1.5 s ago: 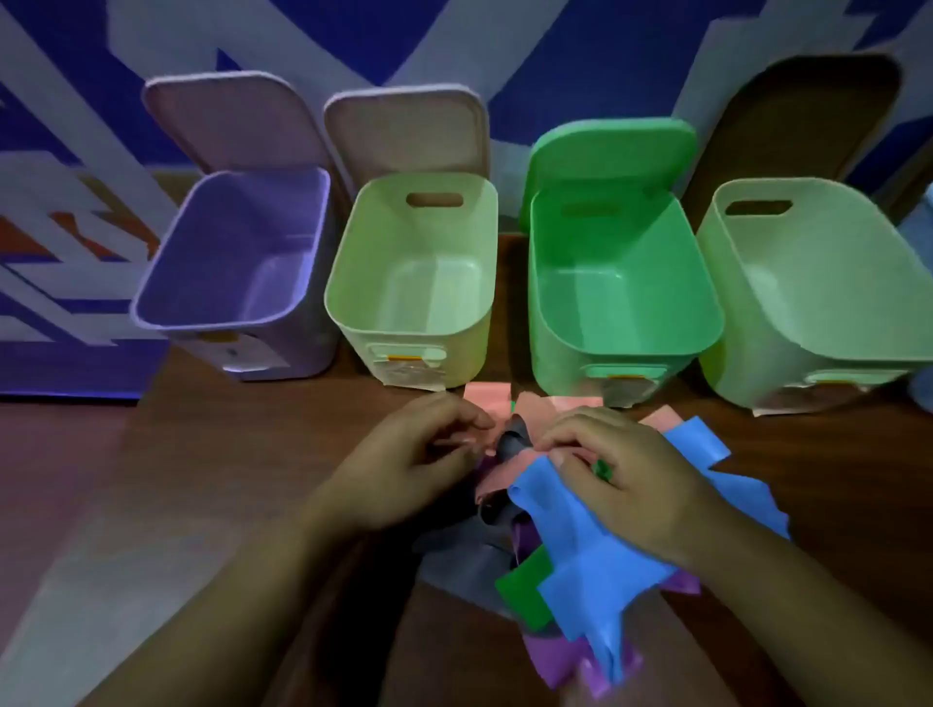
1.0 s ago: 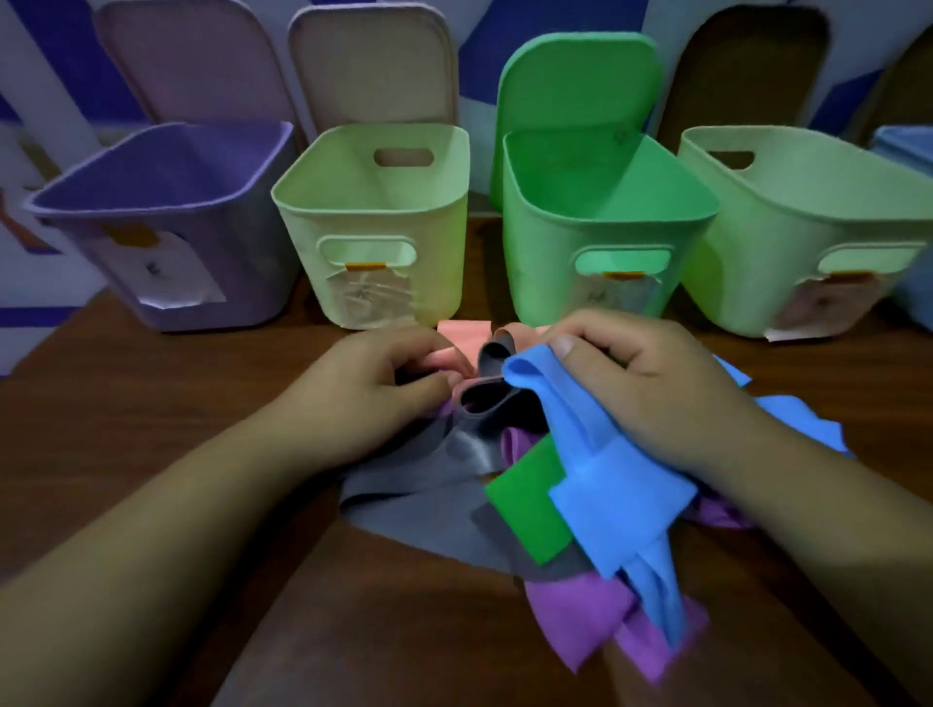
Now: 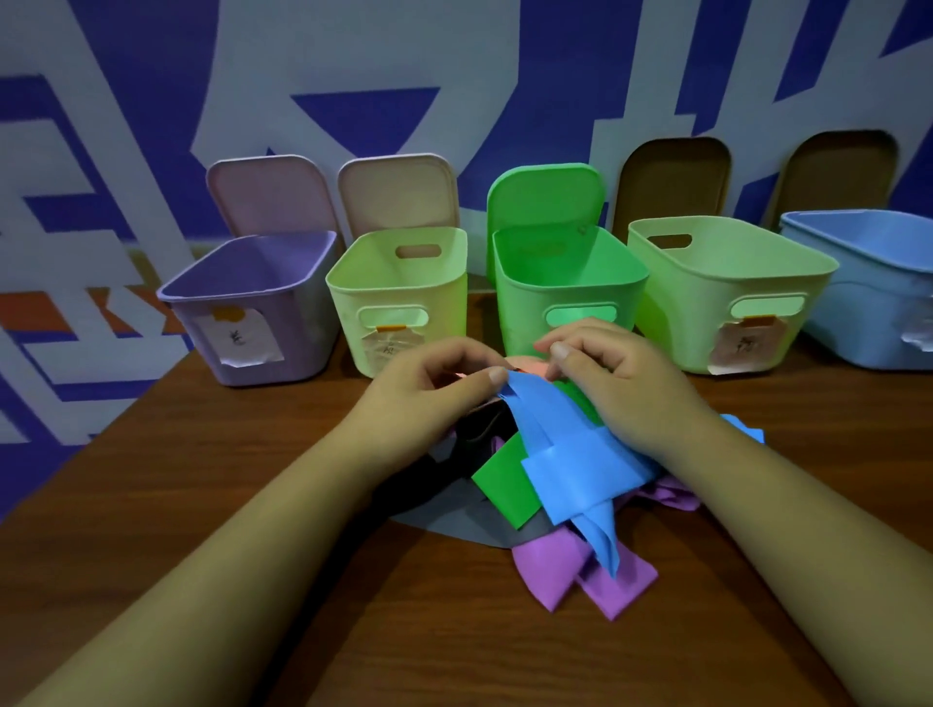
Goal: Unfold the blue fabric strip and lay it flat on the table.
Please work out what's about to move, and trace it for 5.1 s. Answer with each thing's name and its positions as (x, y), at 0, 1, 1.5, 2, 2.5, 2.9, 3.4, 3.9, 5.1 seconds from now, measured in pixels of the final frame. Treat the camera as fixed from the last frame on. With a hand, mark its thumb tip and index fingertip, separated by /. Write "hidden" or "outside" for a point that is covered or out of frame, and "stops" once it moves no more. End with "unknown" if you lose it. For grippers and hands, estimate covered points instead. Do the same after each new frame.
blue fabric strip: (566, 452) (525, 413) (525, 406) (548, 407) (546, 413) (551, 411) (550, 349) (738, 259) (856, 268)
left hand: (492, 371)/(501, 376) (447, 316)/(456, 345) (461, 329)/(476, 317) (513, 364)/(520, 352) (517, 349)/(515, 362) (520, 333)/(510, 349) (539, 285)/(533, 281) outside/(659, 29) (881, 24)/(884, 39)
right hand: (556, 351)/(553, 381) (544, 398)/(534, 376) (562, 360)/(554, 362) (559, 374)/(538, 360) (526, 386)/(534, 364) (555, 378)/(565, 378) (611, 274)/(621, 282) (760, 53)/(743, 63) (846, 171)/(839, 148)

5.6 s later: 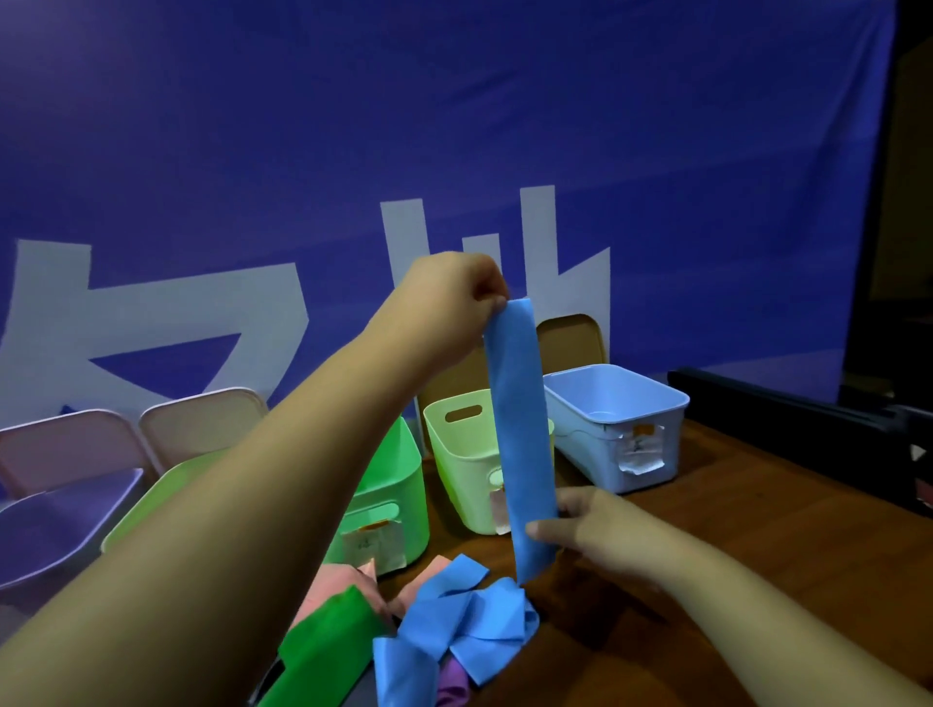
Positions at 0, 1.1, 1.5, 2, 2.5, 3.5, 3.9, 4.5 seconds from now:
blue fabric strip: (522, 437) (784, 566) (791, 579) (798, 588) (733, 572) stops
blue fabric strip: (430, 627) (430, 627) (430, 627) (430, 627) (430, 627) (437, 634) (450, 638) (453, 609)
left hand: (491, 291)/(501, 290) (672, 456)/(667, 447) (653, 484)/(656, 463) (666, 497)/(667, 484) (636, 522)/(625, 530) (452, 566)/(462, 564) (465, 537)/(474, 542) (439, 513)/(447, 526)
right hand: (526, 527)/(518, 522) (872, 610)/(849, 583) (879, 626)/(854, 595) (873, 625)/(867, 595) (721, 574)/(727, 586) (488, 592)/(495, 575) (482, 581)/(491, 621) (481, 576)/(490, 623)

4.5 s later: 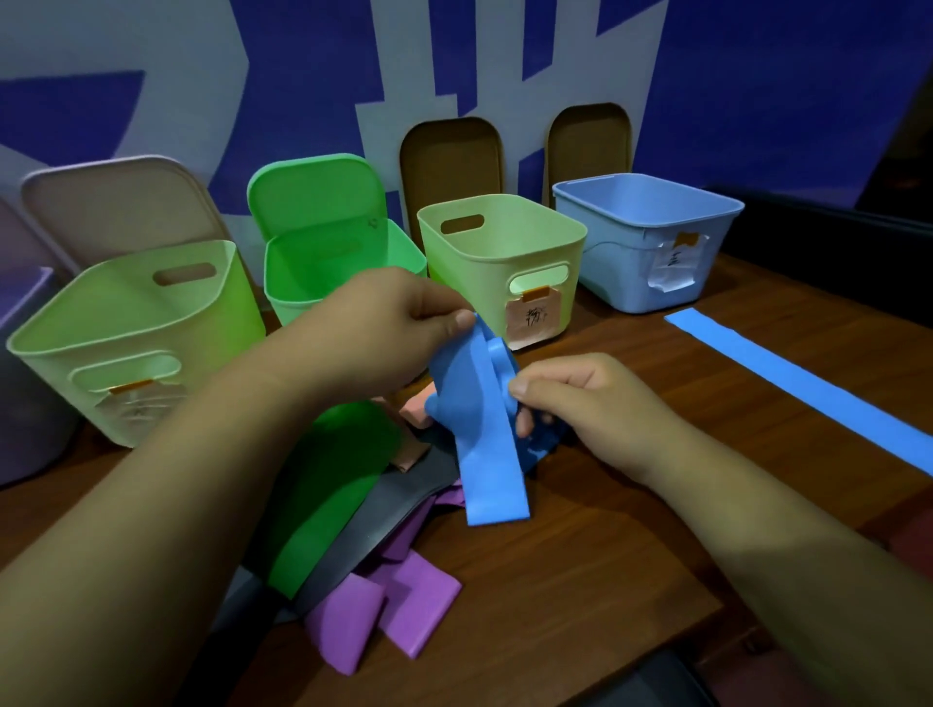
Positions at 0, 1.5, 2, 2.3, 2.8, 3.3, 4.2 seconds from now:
blue fabric strip: (481, 415) (452, 350) (468, 405) (482, 399) (494, 260) (545, 153) (781, 243)
left hand: (468, 309)/(473, 328) (431, 249)/(436, 272) (464, 299)/(451, 288) (471, 353)/(478, 345) (474, 120)/(491, 115) outside (605, 95)/(618, 98)
right hand: (513, 382)/(526, 428) (470, 430)/(477, 418) (493, 400)/(491, 398) (501, 384)/(494, 384) (501, 378)/(513, 339) (506, 365)/(504, 348) (845, 359)/(829, 353)

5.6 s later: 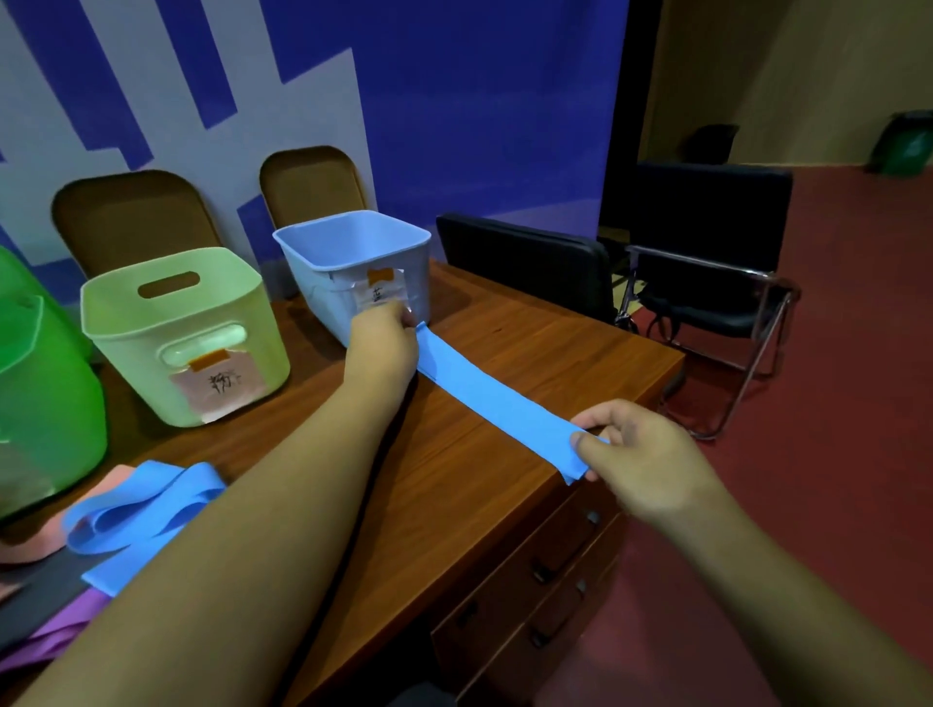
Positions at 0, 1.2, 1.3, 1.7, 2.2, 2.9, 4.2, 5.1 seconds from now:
blue fabric strip: (499, 402) (459, 399) stops
blue fabric strip: (143, 518) (143, 518) (143, 518) (143, 518) (155, 517) (121, 504) outside (109, 315)
left hand: (396, 329)/(412, 327) (323, 353)/(325, 367) (289, 366)/(289, 387) (72, 489)/(83, 482) (58, 532)/(81, 474) (22, 469)/(46, 442) outside outside
right hand: (582, 439)/(572, 429) (484, 414)/(479, 428) (428, 419)/(432, 437) (192, 463)/(203, 482) (168, 441)/(172, 456) (149, 453)/(155, 478) (71, 487)/(55, 468) (173, 457)/(186, 489)

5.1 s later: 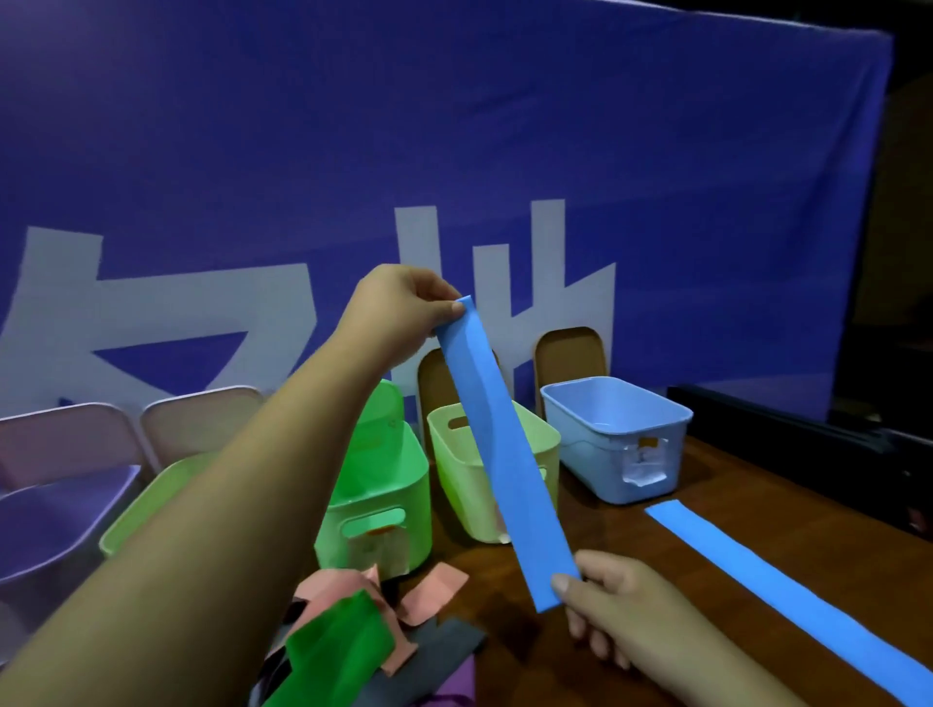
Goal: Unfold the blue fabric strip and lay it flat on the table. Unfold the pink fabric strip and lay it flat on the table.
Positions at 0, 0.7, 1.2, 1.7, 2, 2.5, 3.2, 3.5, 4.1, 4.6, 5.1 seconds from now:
blue fabric strip: (507, 455) (775, 569) (785, 594) (779, 607) (784, 608) (726, 546) stops
pink fabric strip: (432, 595) (432, 595) (432, 595) (432, 595) (432, 595) (432, 595) (432, 595) (366, 582) (363, 576) (363, 521) (380, 556)
left hand: (459, 303)/(459, 305) (668, 442)/(665, 441) (669, 474)/(666, 475) (667, 500)/(666, 492) (664, 507)/(667, 498) (684, 540)/(667, 541) (345, 591)/(341, 588) (328, 647)/(334, 613) (326, 638)/(318, 565) (299, 577)/(320, 529) (330, 586)/(333, 525)
right hand: (551, 575)/(563, 605) outside outside outside outside (911, 641)/outside (434, 579)/(444, 604) (377, 581)/(382, 593) (387, 585)/(382, 586) (400, 547)/(390, 533) (390, 556)/(379, 554)

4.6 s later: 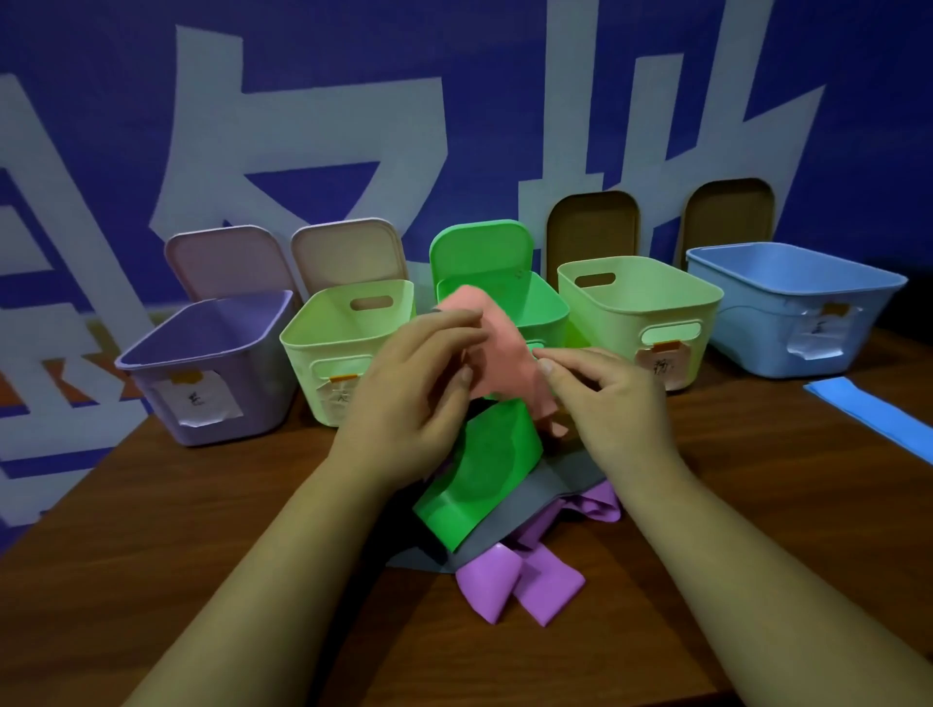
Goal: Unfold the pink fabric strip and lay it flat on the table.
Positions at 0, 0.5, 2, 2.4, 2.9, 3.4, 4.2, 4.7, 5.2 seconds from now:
pink fabric strip: (499, 350) (512, 385) (543, 333) (539, 365) (559, 393) (566, 355) (551, 265) (567, 281) (719, 435)
left hand: (460, 374)/(480, 334) (485, 390)/(489, 335) (521, 218)/(531, 218) (511, 269)/(526, 274) (561, 333)/(568, 335) (559, 257)/(575, 257) (546, 27)/(572, 28) (514, 68)/(534, 52) (648, 289)/(678, 297)
right hand: (549, 368)/(540, 353) (538, 375)/(527, 372) (570, 356)/(564, 364) (561, 366)/(536, 375) (568, 360)/(547, 359) (572, 349)/(586, 347) (554, 373)/(549, 369) (614, 405)/(609, 404) (848, 549)/(841, 516)

